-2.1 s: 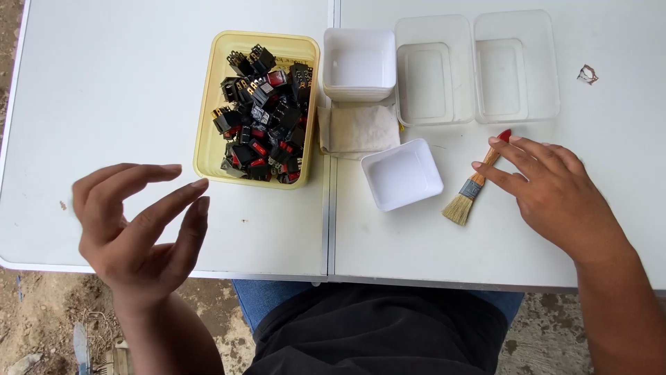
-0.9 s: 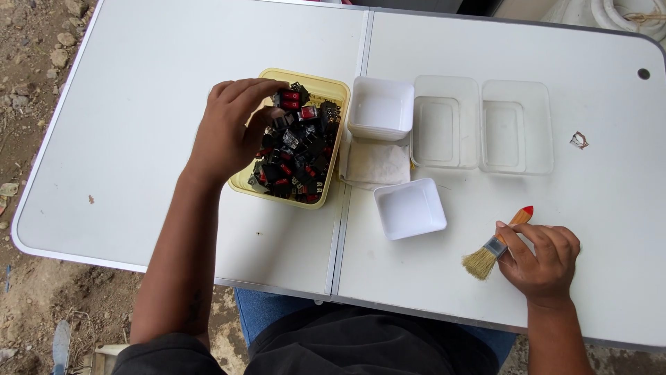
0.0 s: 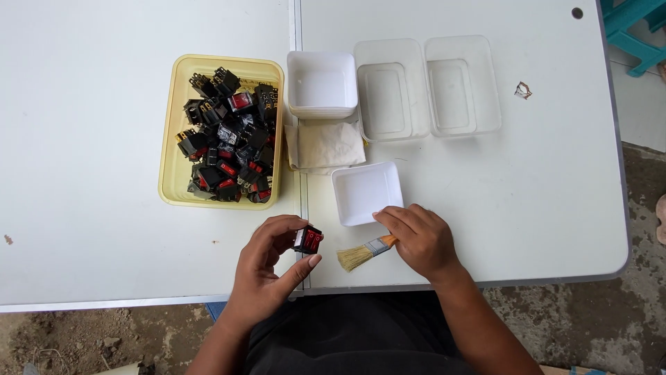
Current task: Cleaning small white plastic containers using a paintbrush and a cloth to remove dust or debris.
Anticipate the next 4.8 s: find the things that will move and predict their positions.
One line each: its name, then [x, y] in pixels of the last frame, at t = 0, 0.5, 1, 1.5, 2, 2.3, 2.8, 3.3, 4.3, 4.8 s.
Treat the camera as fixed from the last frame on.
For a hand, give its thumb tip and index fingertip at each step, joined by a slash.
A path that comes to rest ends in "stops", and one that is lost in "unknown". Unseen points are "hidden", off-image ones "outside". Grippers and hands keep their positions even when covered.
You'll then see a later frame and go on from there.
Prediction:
wooden paintbrush with red tip: [381, 245] [359, 156] [333, 123] [415, 115] [414, 117] [418, 109] [430, 105] [505, 175] [382, 142] [439, 132]
black and red rocker switch: [308, 240] [288, 257] [290, 256] [293, 256] [298, 255] [299, 255] [301, 256] [303, 253] [322, 239] [318, 231]
small white plastic container: [367, 194] [356, 92] [323, 80] stops
left hand: [315, 258]/[305, 225] [297, 272]/[286, 246] [298, 270]/[289, 244] [301, 271]/[293, 243] [305, 270]/[297, 243] [306, 270]/[298, 243] [305, 271]/[297, 242] [311, 269]/[300, 241] [321, 245]/[324, 232] [320, 241]/[318, 226]
right hand: [402, 214]/[378, 214] [382, 133]/[357, 128] [359, 112]/[330, 102] [417, 100]/[414, 81] [425, 128]/[430, 130] [431, 123]/[432, 128] [432, 113]/[434, 114] [499, 167]/[499, 167] [390, 145]/[379, 121] [419, 142]/[434, 117]

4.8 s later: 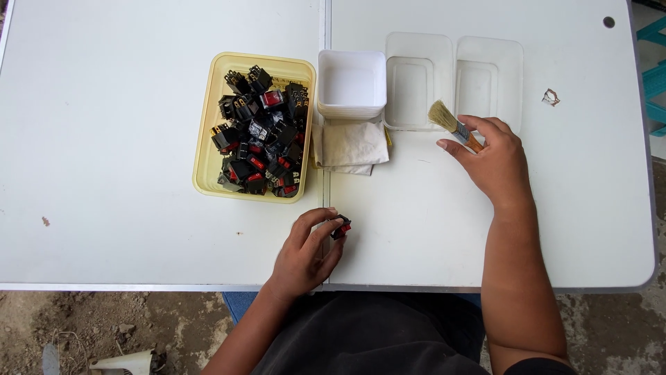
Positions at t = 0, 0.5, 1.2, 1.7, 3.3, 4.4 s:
wooden paintbrush with red tip: [463, 134] [496, 151] [433, 167] [452, 162] [355, 188] [355, 188]
black and red rocker switch: [339, 227] [332, 239] hidden hidden hidden hidden
white cloth with yellow trim: [352, 146] [352, 146] [352, 146] [352, 146] [366, 159] [541, 183]
left hand: [340, 237]/[340, 222] [338, 253]/[327, 232] [326, 225]/[340, 217] [329, 244]/[341, 237] [326, 243]/[338, 237] [367, 225]/[370, 207]
right hand: [442, 144]/[458, 119] [495, 148]/[492, 114] [428, 183]/[439, 150] [452, 173]/[462, 157] [399, 146]/[393, 138] [564, 244]/[538, 222]

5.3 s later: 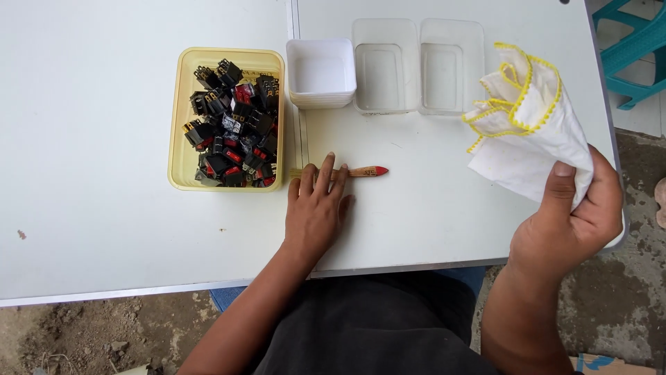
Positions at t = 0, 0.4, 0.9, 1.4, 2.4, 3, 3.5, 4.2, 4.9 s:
wooden paintbrush with red tip: [339, 173] [314, 247] [322, 241] [327, 223] [342, 194] [333, 189] [332, 188] [331, 179] [331, 179]
white cloth with yellow trim: [531, 127] [339, 161] [517, 183] [498, 150] [456, 76] [462, 92] [463, 81] [478, 165] [440, 178]
clear rectangular plastic container: [453, 67] [453, 67] [453, 67] [453, 67] [456, 45] [451, 64] stops
left hand: [344, 193]/[341, 167] [324, 250]/[326, 247] [328, 243]/[331, 243] [328, 228]/[336, 222] [343, 201]/[349, 194] [324, 197]/[339, 196] [325, 199]/[339, 195] [325, 156]/[333, 149] [313, 99]/[320, 104]
right hand: [556, 163]/[572, 145] [372, 187]/[335, 187] [506, 219]/[490, 187] unknown

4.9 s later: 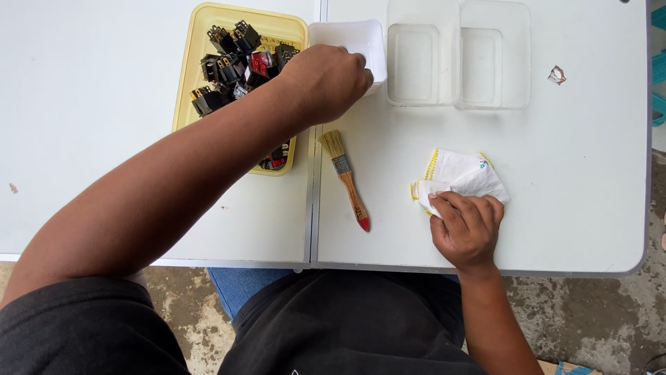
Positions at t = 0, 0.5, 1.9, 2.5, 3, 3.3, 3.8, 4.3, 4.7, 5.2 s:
small white plastic container: [352, 48] [350, 53] [438, 177] [437, 177] [437, 181] [433, 181] [401, 160] [377, 154] [389, 168] [373, 148]
white cloth with yellow trim: [460, 180] [459, 180] [468, 171] [466, 172] [467, 186] [465, 185] [472, 176] [384, 199] [407, 172] [367, 200]
left hand: [334, 77]/[341, 83] [319, 79]/[327, 88] [417, 179]/[419, 174] [403, 185]/[410, 181] [409, 182]/[423, 182] [402, 179]/[415, 179] [358, 160]/[368, 159] [350, 146]/[362, 148] [362, 154]/[373, 156] [354, 150]/[365, 143]
right hand: [451, 204]/[433, 198] [452, 203]/[434, 198] [480, 155]/[507, 143] [463, 182]/[481, 162] [432, 224]/[420, 223] [442, 221]/[432, 216] [504, 166]/[515, 149] [379, 220]/[370, 212] [388, 206]/[388, 183] [359, 222]/[355, 195]

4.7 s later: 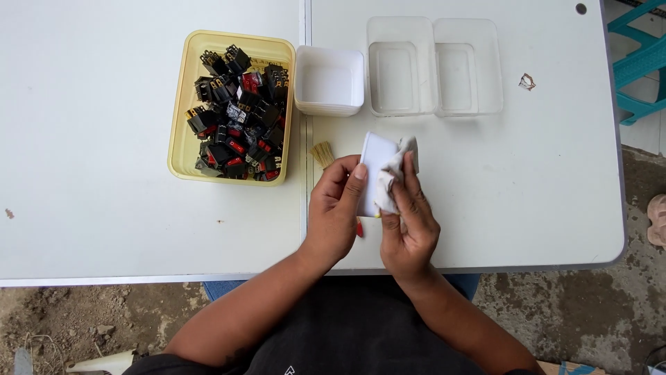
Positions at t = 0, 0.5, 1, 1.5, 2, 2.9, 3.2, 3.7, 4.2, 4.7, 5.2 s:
small white plastic container: [379, 175] [363, 157] [370, 169] [407, 193] [414, 204] [374, 192] [365, 192] [367, 194] [360, 185] [341, 183] [359, 191]
white cloth with yellow trim: [395, 177] [359, 206] [381, 210] [412, 220] [479, 212] [484, 169] [483, 168] [437, 168] [374, 206] [435, 169] [434, 185]
left hand: [353, 163]/[363, 164] [345, 159]/[355, 153] [345, 177]/[356, 175] [371, 200]/[385, 201] [393, 217]/[407, 212] [351, 183]/[356, 193] [338, 181]/[350, 182] [339, 181]/[354, 185] [344, 185]/[357, 188] [307, 174]/[321, 176] [326, 177]/[344, 179]
right hand: [380, 210]/[379, 188] [353, 227]/[348, 201] [362, 218]/[420, 172] [397, 222]/[422, 173] [488, 230]/[505, 151] [491, 171]/[496, 149] [458, 199]/[474, 147] [437, 184]/[444, 165] [390, 208]/[374, 202] [442, 185]/[445, 159] [426, 189]/[435, 172]

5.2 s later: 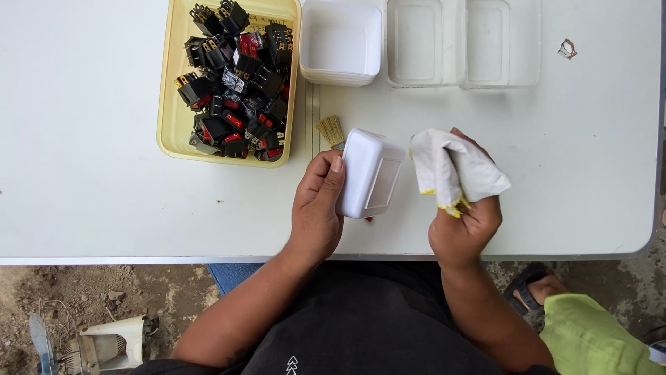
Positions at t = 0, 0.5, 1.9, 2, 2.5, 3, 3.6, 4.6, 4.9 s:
small white plastic container: [370, 174] [358, 162] [352, 202] [339, 206] [376, 199] [386, 209] [382, 197] [380, 195] [386, 209]
white cloth with yellow trim: [456, 170] [360, 215] [426, 258] [495, 233] [450, 220] [407, 219] [405, 217] [393, 228] [413, 206]
left hand: [334, 158]/[353, 160] [322, 152]/[335, 154] [302, 193]/[375, 153] [274, 166]/[368, 149] [366, 212]/[391, 151] [387, 224]/[393, 165] [384, 222]/[385, 156] [391, 192]/[394, 143] [399, 198]/[398, 152]
right hand: [446, 174]/[458, 155] [373, 210]/[372, 201] [412, 265]/[415, 233] [480, 238]/[465, 229] [456, 213]/[471, 205] [386, 206]/[391, 203] [374, 210]/[386, 201] [379, 215]/[385, 221] [386, 203]/[394, 201]

